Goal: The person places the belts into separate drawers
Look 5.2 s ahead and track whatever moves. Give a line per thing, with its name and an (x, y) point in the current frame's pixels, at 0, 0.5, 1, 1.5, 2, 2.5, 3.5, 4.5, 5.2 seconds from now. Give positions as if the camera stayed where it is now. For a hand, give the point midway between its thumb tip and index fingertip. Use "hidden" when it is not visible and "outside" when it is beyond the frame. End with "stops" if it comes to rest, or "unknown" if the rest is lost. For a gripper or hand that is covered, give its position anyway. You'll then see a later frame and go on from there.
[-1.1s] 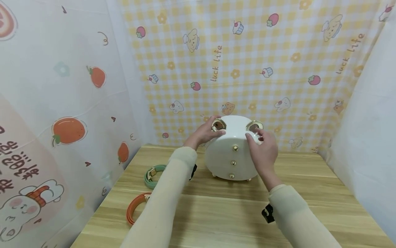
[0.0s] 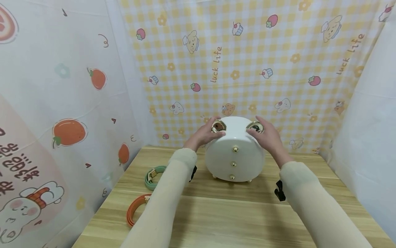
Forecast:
left hand: (221, 125) (220, 125) (217, 121) (212, 120) (207, 124) (206, 137) (222, 161) (233, 164) (234, 164)

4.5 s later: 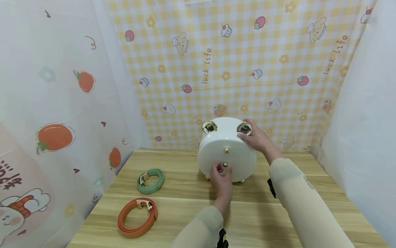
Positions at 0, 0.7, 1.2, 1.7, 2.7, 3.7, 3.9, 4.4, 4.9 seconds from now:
white middle drawer with gold knob: (226, 164) (226, 163) (226, 164) (226, 166) (227, 172) (227, 177) (228, 178) stops
left hand: (225, 165) (226, 164) (226, 165) (226, 167) (228, 179) (228, 187) (228, 189) (228, 191) (228, 193)

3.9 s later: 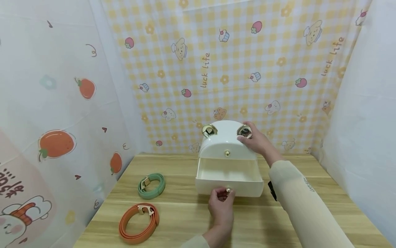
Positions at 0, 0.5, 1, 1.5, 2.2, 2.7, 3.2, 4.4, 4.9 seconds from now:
left hand: (229, 191) (229, 194) (229, 196) (215, 193) (173, 173) (158, 169) (140, 175) (123, 213) (124, 221)

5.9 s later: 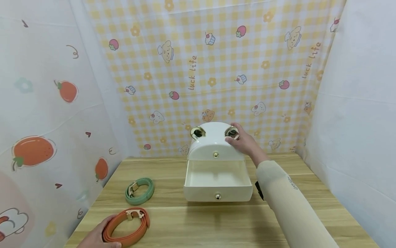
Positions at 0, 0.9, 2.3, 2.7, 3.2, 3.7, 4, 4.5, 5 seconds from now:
orange coiled belt: (126, 227) (122, 218) (152, 171) (165, 167) (190, 166) (208, 167) (213, 169) (218, 172) (219, 173)
left hand: (115, 227) (112, 219) (142, 173) (155, 168) (181, 166) (199, 168) (206, 169) (211, 172) (212, 172)

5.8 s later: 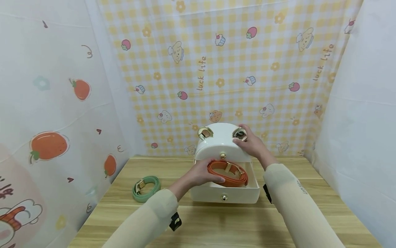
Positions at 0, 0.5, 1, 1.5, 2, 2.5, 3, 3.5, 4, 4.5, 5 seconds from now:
white middle drawer with gold knob: (225, 191) (225, 191) (225, 191) (225, 191) (225, 191) (225, 191) (225, 191) (226, 191) (225, 189) (225, 184) (224, 179)
left hand: (222, 174) (224, 178) (217, 172) (211, 163) (213, 176) (222, 196) (223, 204) (224, 201) (224, 199) (224, 193) (223, 186)

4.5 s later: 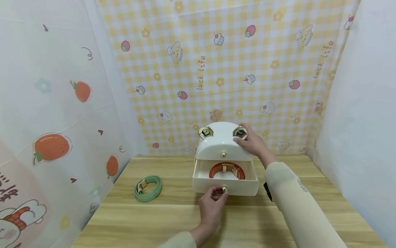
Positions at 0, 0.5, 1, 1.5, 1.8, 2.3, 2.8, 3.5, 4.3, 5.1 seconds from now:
white middle drawer with gold knob: (225, 183) (224, 178) (224, 174) (224, 172) stops
left hand: (224, 192) (224, 185) (223, 181) (223, 176) (223, 174) (223, 171) (223, 170) (218, 177) (220, 184) (223, 185)

